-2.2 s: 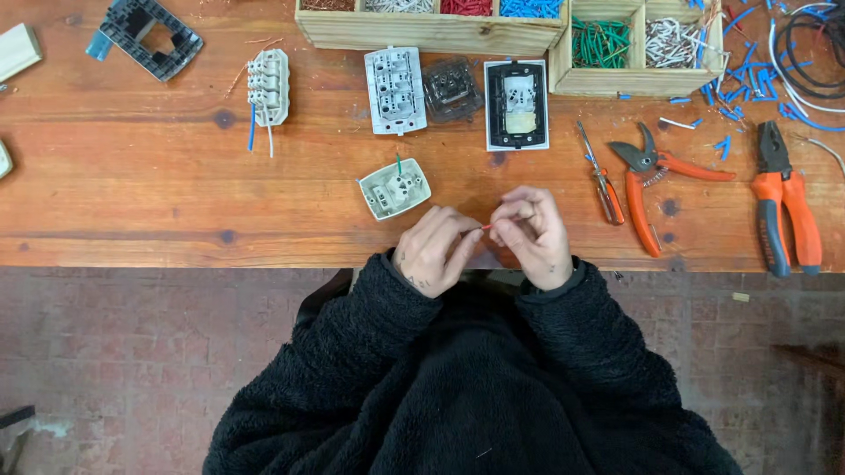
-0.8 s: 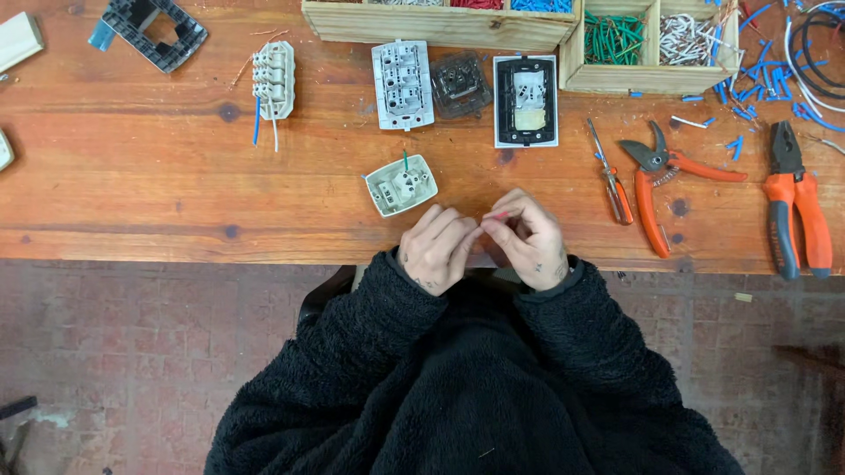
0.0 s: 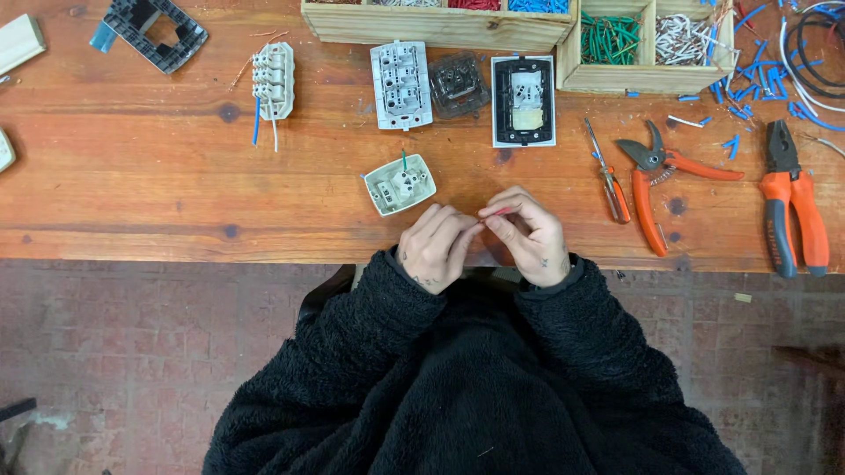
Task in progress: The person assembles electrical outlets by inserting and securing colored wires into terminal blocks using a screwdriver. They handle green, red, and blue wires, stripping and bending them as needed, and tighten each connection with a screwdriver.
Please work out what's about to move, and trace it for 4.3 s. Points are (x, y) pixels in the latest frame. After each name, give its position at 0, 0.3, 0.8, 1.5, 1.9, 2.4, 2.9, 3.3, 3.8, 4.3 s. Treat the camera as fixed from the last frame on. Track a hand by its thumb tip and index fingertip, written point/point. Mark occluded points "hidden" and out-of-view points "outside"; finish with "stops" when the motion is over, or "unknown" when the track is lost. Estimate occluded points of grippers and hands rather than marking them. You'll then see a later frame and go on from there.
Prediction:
short red wire: (499, 212) (502, 208) (489, 215) (489, 218) (486, 214) (487, 221) (485, 222) (480, 219) (505, 200) (506, 199)
left hand: (482, 224)/(480, 226) (482, 222)/(481, 219) (479, 223)/(478, 220) (468, 223)/(470, 243) (470, 227)/(473, 246) (466, 224)/(467, 250) (469, 234)/(468, 247) (470, 237)/(468, 247) (430, 236)/(426, 241) (422, 210)/(381, 161)
right hand: (486, 216)/(482, 212) (497, 212)/(486, 210) (493, 209)/(487, 207) (483, 217)/(476, 217) (485, 217)/(478, 218) (481, 217)/(475, 220) (476, 226)/(475, 227) (477, 219)/(472, 227) (508, 202)/(498, 196) (504, 203)/(498, 194)

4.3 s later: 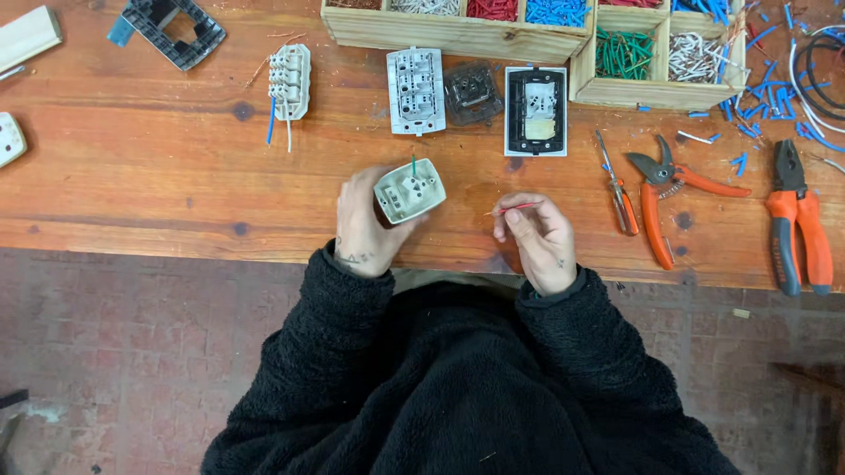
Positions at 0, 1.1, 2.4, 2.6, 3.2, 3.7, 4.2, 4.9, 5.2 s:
white outlet housing with green wire: (411, 191) (447, 217) (456, 207) (455, 211) (446, 212) (440, 217) (450, 221) stops
short red wire: (514, 208) (485, 237) (462, 236) (455, 240) (437, 237) (431, 241) (443, 247) (446, 243) (445, 239)
orange-handled screwdriver: (618, 191) (618, 191) (618, 191) (618, 191) (618, 191) (620, 198) (573, 229) (474, 226) (451, 222)
left hand: (429, 216)/(391, 166) (456, 255)/(428, 180) (460, 239)/(439, 177) (476, 265)/(438, 172) (462, 245)/(426, 175) (464, 260)/(421, 177) (471, 259)/(436, 186) (475, 255)/(440, 178) (475, 252)/(440, 178)
right hand: (511, 212)/(505, 203) (484, 235)/(484, 229) (464, 236)/(462, 232) (457, 236)/(457, 232) (512, 258)/(512, 241) (610, 212)/(613, 183) (598, 233)/(625, 196) (475, 231)/(483, 189) (455, 230)/(459, 194)

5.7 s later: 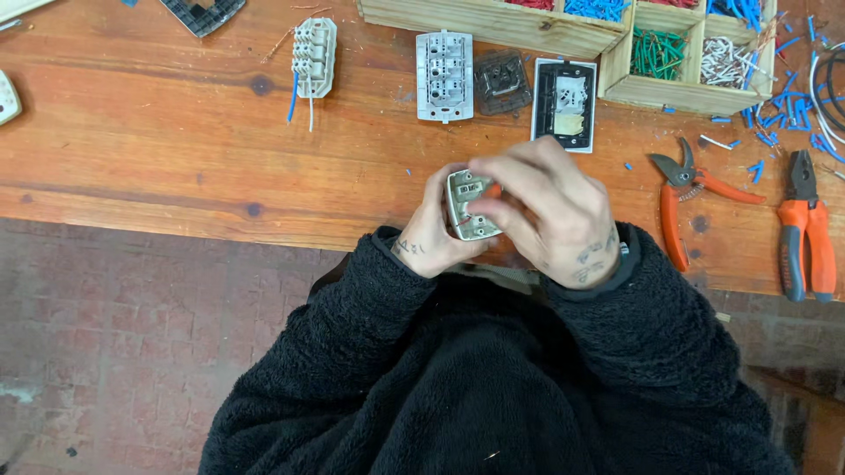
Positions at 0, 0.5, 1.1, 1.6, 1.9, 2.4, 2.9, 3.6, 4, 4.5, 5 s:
white outlet housing with green wire: (474, 205) (474, 200) (462, 193) (464, 189) (462, 190) (463, 186) stops
short red wire: (465, 219) (455, 220) (442, 217) (454, 214) (455, 214) (453, 213) (454, 208) stops
orange-handled screwdriver: (490, 195) (494, 189) (490, 185) (490, 191) (490, 195) (486, 199) (485, 197) (497, 188) (498, 189) (520, 170) (509, 190)
left hand: (495, 239)/(462, 161) (496, 241)/(461, 162) (458, 215)/(440, 145) (469, 211)/(448, 148) (460, 209)/(447, 150) (464, 208)/(446, 150) (464, 205)/(443, 148) (465, 206)/(446, 149) (464, 204)/(443, 148) stops
right hand: (475, 199)/(474, 159) (508, 184)/(479, 151) (490, 185)/(474, 147) (476, 192)/(469, 155) (475, 196)/(468, 147) (492, 199)/(464, 157) (486, 200)/(477, 175) (487, 194)/(480, 160) (482, 197)/(476, 165) (506, 179)/(467, 150) (516, 189)/(481, 139)

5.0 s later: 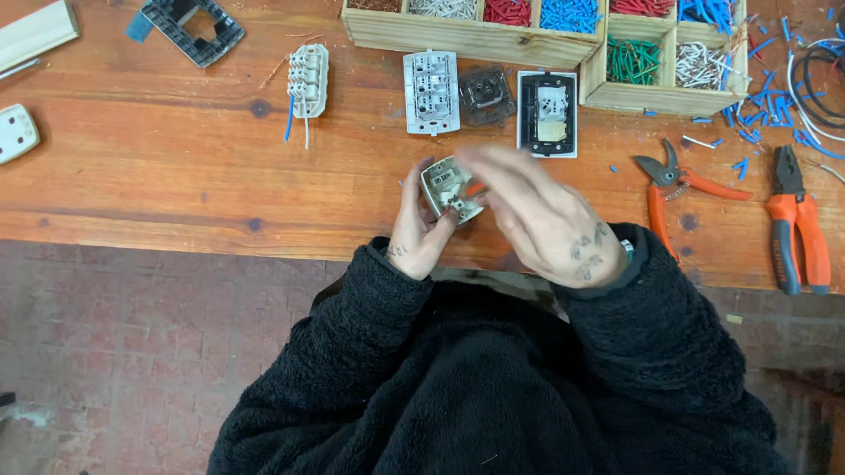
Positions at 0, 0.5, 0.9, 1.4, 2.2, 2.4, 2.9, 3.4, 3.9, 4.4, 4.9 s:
orange-handled screwdriver: (475, 190) (496, 181) (483, 185) (480, 183) (467, 186) (464, 186) (463, 183) (467, 180) (462, 183) (467, 166) (464, 173)
right hand: (492, 191)/(456, 147) (474, 177)/(474, 147) (470, 189)/(501, 180) (517, 196)/(479, 172) (486, 201)/(448, 175) (469, 183)/(484, 176) (468, 197)/(459, 169) (452, 169)/(495, 161) (479, 189)/(447, 172) (423, 178)/(482, 152) (487, 160)/(469, 160)

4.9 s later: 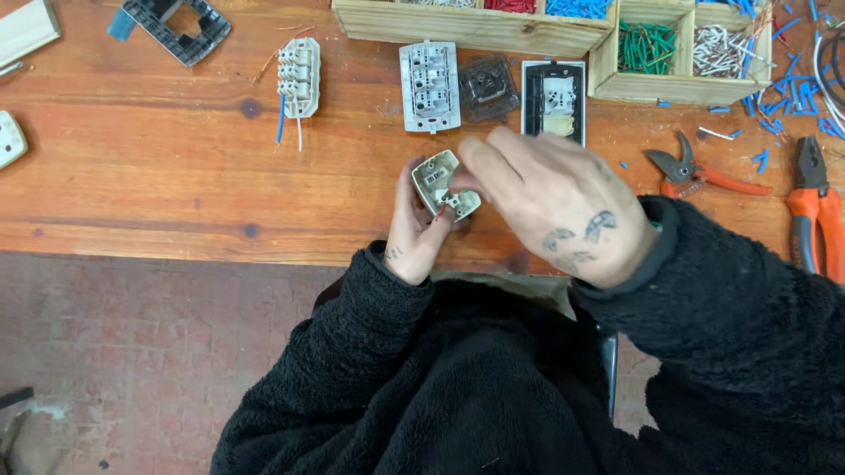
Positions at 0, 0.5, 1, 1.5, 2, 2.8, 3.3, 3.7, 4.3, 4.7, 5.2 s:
orange-handled screwdriver: (461, 183) (467, 182) (463, 170) (462, 188) (461, 188) (464, 181) (466, 178) (464, 184) (460, 195) (467, 191) (616, 211)
right hand: (486, 169)/(466, 169) (460, 194)/(446, 161) (434, 177)/(475, 157) (496, 198)/(471, 179) (493, 192)/(466, 179) (478, 200)/(428, 182) (436, 170)/(506, 176) (464, 208)/(443, 187) (451, 216)/(439, 168) (451, 215)/(480, 191) (619, 200)/(654, 164)

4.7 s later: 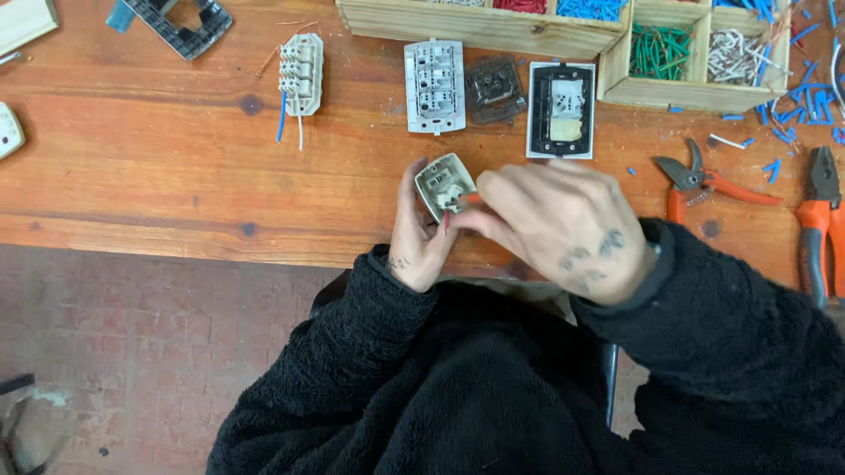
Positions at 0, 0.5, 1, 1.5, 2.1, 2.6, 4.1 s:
orange-handled screwdriver: (473, 199) (626, 225) (590, 231) (512, 227) (474, 214) (472, 215) (454, 206)
right hand: (455, 224)/(485, 200) (630, 214)/(668, 177) (606, 231)/(627, 206) (519, 238)/(537, 222) (482, 227)/(476, 204) (470, 243)/(463, 220) (432, 221)/(464, 195)

